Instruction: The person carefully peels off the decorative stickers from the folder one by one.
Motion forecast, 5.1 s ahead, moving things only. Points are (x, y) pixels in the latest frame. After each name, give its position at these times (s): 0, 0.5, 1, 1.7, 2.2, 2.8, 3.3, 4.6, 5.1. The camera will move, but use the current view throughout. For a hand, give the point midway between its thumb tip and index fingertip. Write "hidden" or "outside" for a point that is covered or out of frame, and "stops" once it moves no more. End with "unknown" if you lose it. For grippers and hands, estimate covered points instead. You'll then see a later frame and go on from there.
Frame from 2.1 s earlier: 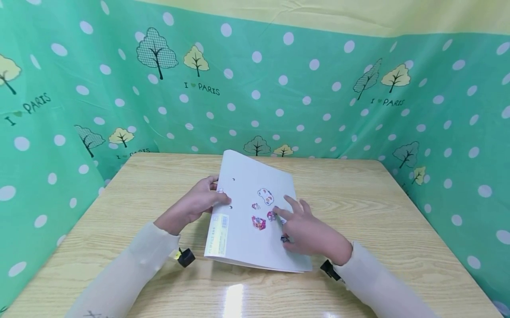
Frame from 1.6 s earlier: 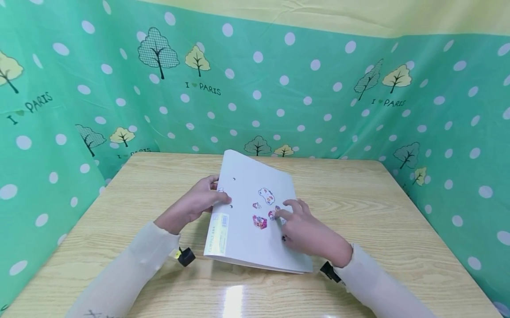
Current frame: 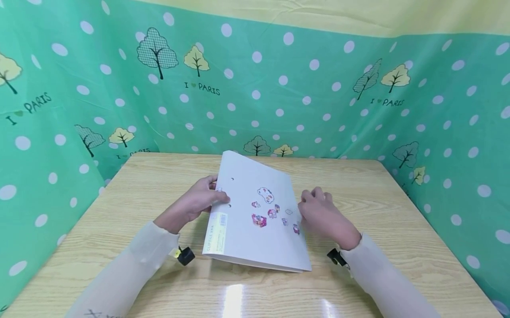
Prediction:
dark purple cartoon sticker: (300, 222) (309, 214) (312, 208) hidden hidden hidden hidden hidden hidden
right hand: (302, 219) (316, 213) (317, 210) (286, 218) (280, 226) (280, 228) (279, 229) (279, 228) (282, 224)

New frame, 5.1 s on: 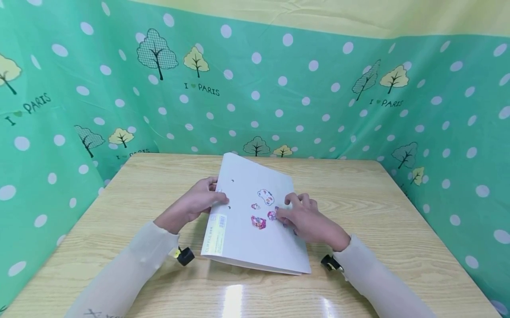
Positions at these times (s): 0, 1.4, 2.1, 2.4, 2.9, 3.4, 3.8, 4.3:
small lavender sticker: (283, 222) (303, 212) hidden hidden hidden hidden hidden hidden
right hand: (281, 224) (299, 214) (293, 233) (294, 234) (293, 236) (294, 234) (293, 232) (302, 226)

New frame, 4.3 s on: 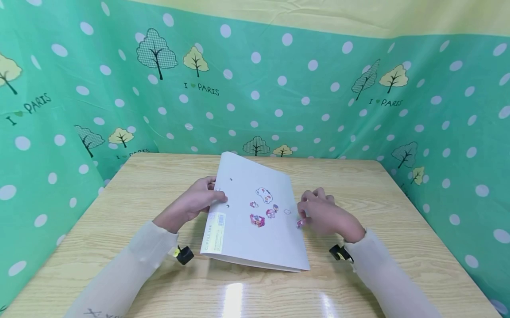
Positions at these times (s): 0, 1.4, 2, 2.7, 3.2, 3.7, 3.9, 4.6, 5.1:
small white outlined sticker: (287, 211) (287, 211) (286, 211) (285, 212) (287, 209) (304, 212) (305, 211) hidden hidden
right hand: (301, 225) (287, 212) (283, 216) (283, 216) (287, 211) (300, 206) (304, 208) (290, 204) (271, 213)

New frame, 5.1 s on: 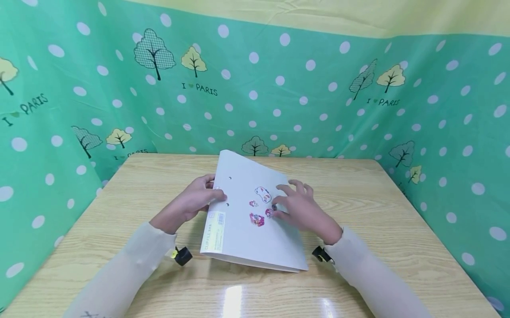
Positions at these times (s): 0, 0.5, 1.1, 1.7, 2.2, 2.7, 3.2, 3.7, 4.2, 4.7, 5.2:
light pink cartoon sticker: (269, 213) (269, 213) (267, 215) (266, 215) (266, 215) (266, 213) (267, 212) (270, 208) (273, 206) (303, 198) (310, 208)
right hand: (270, 212) (266, 218) (265, 219) (265, 218) (264, 219) (267, 216) (268, 212) (271, 210) (276, 206) (302, 197) (313, 206)

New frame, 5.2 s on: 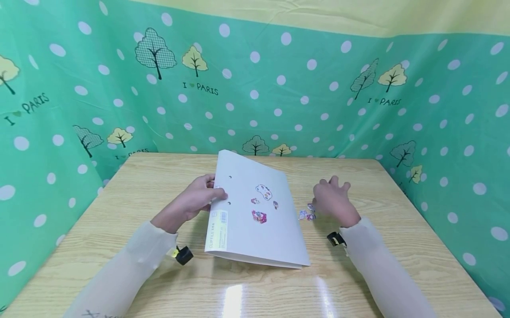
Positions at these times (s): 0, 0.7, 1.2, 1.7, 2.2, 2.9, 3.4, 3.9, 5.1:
small dark pink sticker: (276, 205) (276, 205) (276, 205) (275, 205) (274, 206) (275, 207) (273, 208) (273, 208) (308, 196)
right hand: (314, 205) (293, 202) (278, 206) (274, 209) (272, 209) (273, 209) (271, 212) (269, 212) (307, 197)

